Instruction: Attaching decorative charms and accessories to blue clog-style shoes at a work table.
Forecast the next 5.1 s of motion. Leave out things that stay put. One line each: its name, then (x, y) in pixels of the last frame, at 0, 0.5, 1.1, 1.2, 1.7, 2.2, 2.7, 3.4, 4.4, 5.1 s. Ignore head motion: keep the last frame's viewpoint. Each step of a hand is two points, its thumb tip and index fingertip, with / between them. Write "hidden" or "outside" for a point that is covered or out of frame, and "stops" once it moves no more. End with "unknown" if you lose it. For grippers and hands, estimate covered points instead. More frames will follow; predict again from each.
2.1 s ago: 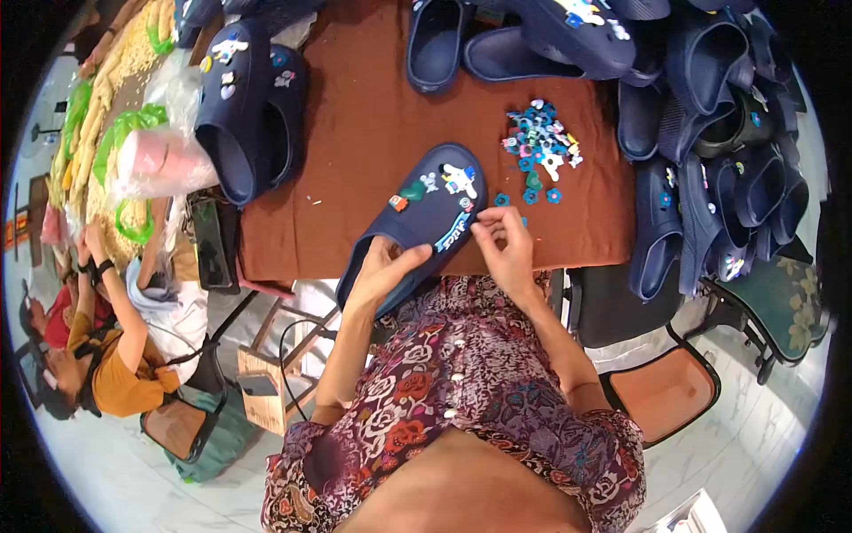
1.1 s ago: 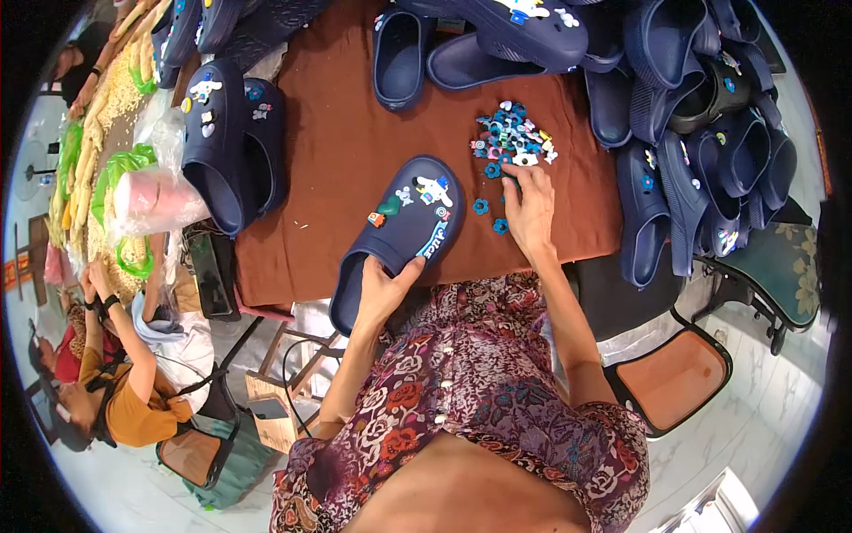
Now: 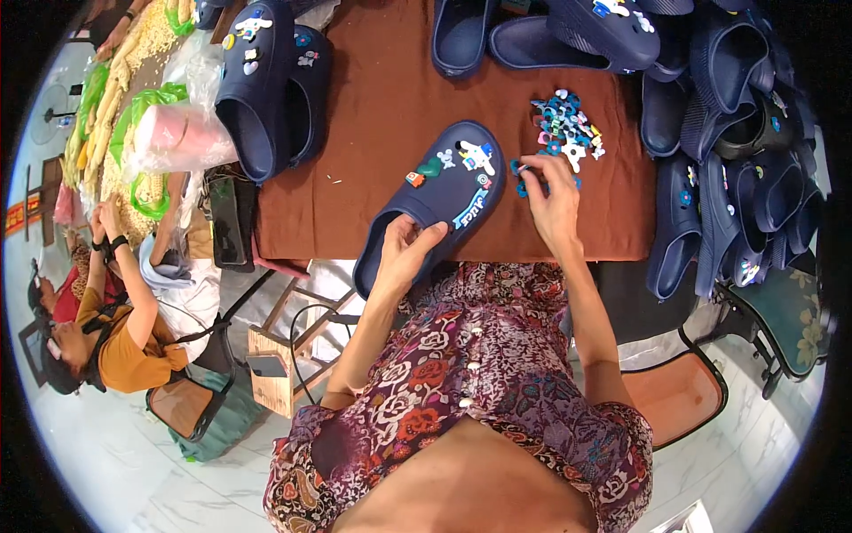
small round teal and pink charm: (515, 167) (498, 155) (514, 166) stops
right hand: (528, 171)/(529, 160) (508, 158)/(505, 147) (504, 163)/(510, 157) (505, 164)/(511, 159) (457, 222)/(458, 217) (456, 223)/(460, 219) (451, 220)/(460, 218) (466, 214)/(463, 196) stops

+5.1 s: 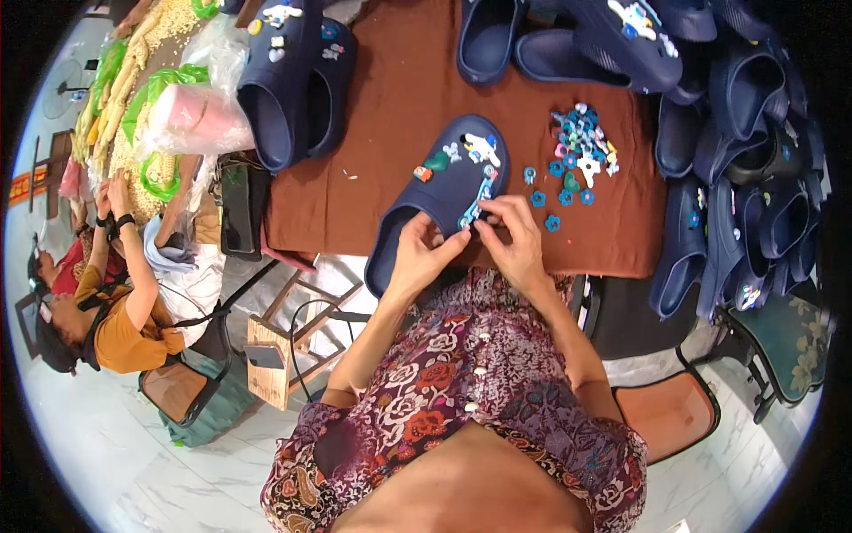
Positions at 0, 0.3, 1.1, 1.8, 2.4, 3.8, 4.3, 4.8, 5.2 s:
navy clog with green and orange charms: (438, 200) (432, 210) (367, 66) (380, 52) (379, 60) stops
navy clog with Alice banner and white charms: (623, 36) (623, 36) (623, 36) (623, 36) (594, 2) (447, 189) (453, 183) (452, 181) (449, 188)
left hand: (463, 233)/(459, 208) (454, 216)/(450, 197) (382, 48)/(381, 42) (403, 53)/(375, 31) (422, 133)/(416, 106) (427, 180)/(440, 187) (442, 175)/(457, 178) (447, 169)/(466, 148) (446, 176)/(466, 158)
right hand: (480, 225)/(483, 205) (484, 231)/(498, 208) (460, 245)/(463, 224) (465, 236)/(464, 220) (655, 63)/(635, 65) (574, 147)/(569, 134) (568, 174)/(566, 164) (525, 183)/(533, 172) (530, 185)/(534, 170)

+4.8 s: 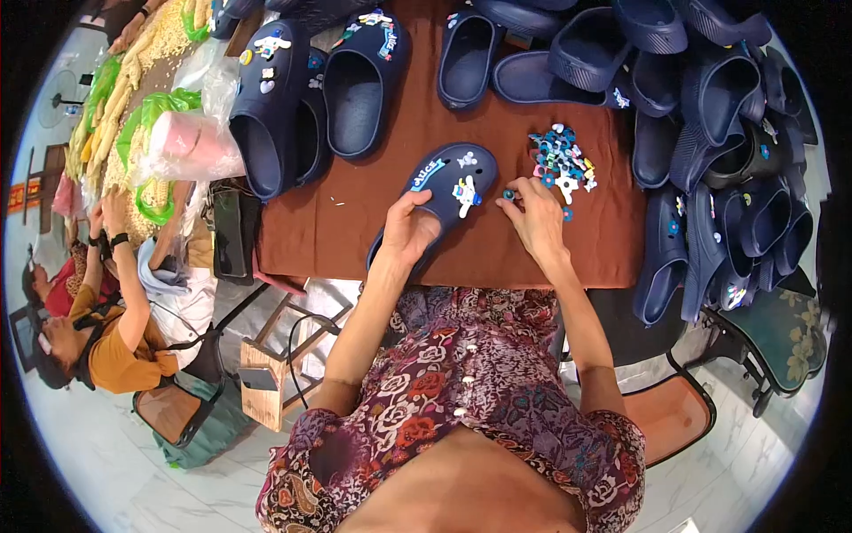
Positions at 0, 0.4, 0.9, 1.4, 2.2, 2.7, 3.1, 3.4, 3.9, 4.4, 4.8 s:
navy clog with Alice banner and white charms: (434, 204) (434, 210) (434, 210) (434, 209) (435, 209) (435, 210) (437, 219) stops
left hand: (429, 191)/(448, 170) (430, 198)/(448, 179) (426, 196)/(443, 182) (428, 198)/(448, 184) (430, 200)/(448, 178) (426, 204)/(447, 179) (431, 215)/(457, 190) (433, 217)/(459, 191) (439, 224)/(464, 206) (440, 226)/(463, 213) (443, 231)/(462, 217)
right hand: (506, 200)/(513, 189) (511, 202)/(515, 188) (479, 214)/(485, 205) (478, 214)/(485, 206) (529, 193)/(530, 184) (512, 197)/(517, 188) (496, 199)/(497, 187) (493, 193)/(493, 186) (497, 199)/(510, 184) (494, 204)/(499, 172) (497, 205)/(503, 175)

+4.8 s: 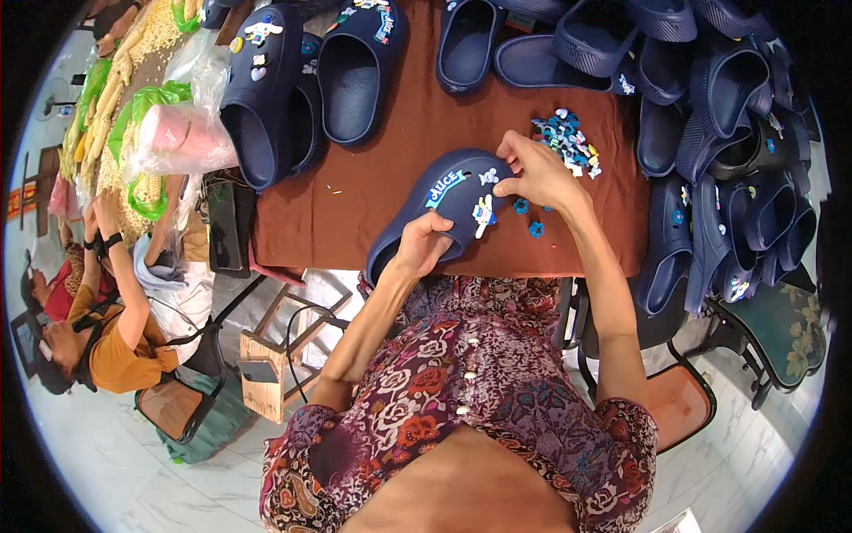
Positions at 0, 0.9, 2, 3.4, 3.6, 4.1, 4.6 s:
navy clog with Alice banner and white charms: (441, 212) (443, 214) (445, 222) (441, 227) (439, 227) (438, 234) (438, 226)
small round teal and pink charm: hidden (506, 196) (512, 207) (496, 211) stops
left hand: (444, 218)/(464, 204) (450, 227)/(472, 214) (464, 248)/(480, 230) (437, 246)/(460, 226) (439, 257)/(457, 234) (440, 224)/(449, 216) (434, 214)/(446, 207)
right hand: (499, 192)/(506, 161) (508, 200)/(515, 193) (511, 205)/(523, 179) (496, 210)/(499, 173) (487, 215)/(493, 174) (533, 204)/(533, 191) (550, 179)/(546, 153)

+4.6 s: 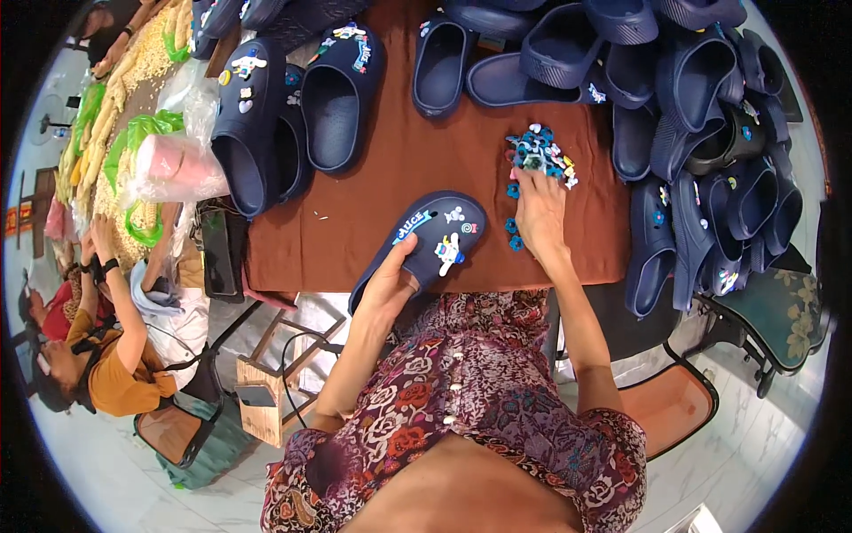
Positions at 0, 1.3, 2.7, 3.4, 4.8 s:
small round teal and pink charm: (469, 228) (472, 234) hidden hidden (485, 253)
small round green and red charm: hidden (528, 183) (460, 225) (453, 231) (463, 236)
left hand: (414, 235)/(426, 227) (422, 249)/(433, 233) (433, 256)/(445, 242) (438, 266)/(443, 242) (446, 275)/(445, 244)
right hand: (527, 193)/(521, 168) (537, 182)/(539, 179) (466, 231)/(464, 221) (462, 236)/(458, 225) (464, 242)/(459, 206)

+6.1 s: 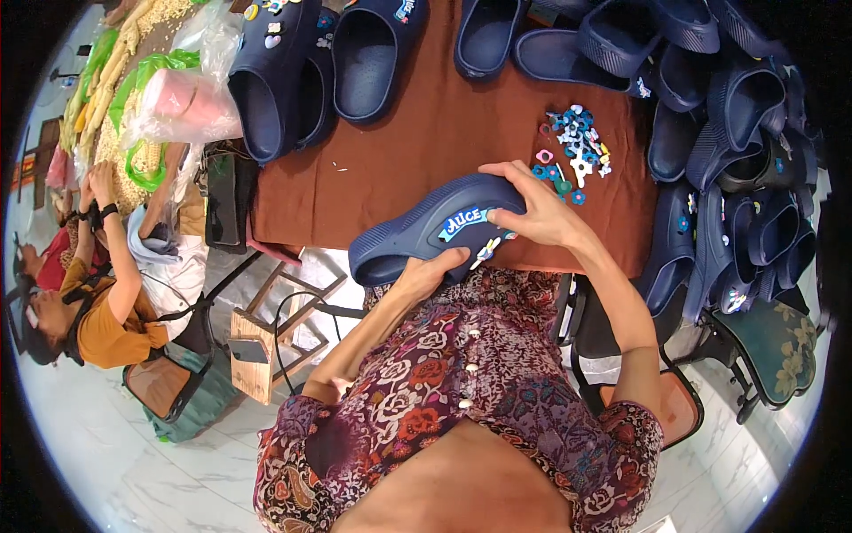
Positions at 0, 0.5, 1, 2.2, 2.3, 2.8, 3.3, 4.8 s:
navy clog with Alice banner and white charms: (437, 229) (432, 226) (437, 223) (429, 173) (415, 116) outside outside outside
navy clog with small charms: (487, 35) (487, 35) (487, 35) (487, 35) (487, 35) (487, 35) (487, 35) (448, 116)
small round green and red charm: (489, 215) (490, 204) (489, 199) (465, 125) (437, 53) hidden hidden hidden
left hand: (464, 249)/(463, 215) (455, 237)/(466, 217) (457, 230)/(470, 214) (416, 188)/(426, 173) (392, 140)/(399, 116) outside outside (406, 178)/(394, 161)
right hand: (494, 215)/(484, 172) (500, 216)/(502, 193) (510, 190)/(507, 180) (535, 173)/(532, 155) (537, 179)/(535, 161) (497, 220)/(492, 212) (488, 125)/(490, 101) (529, 35)/(543, 22)

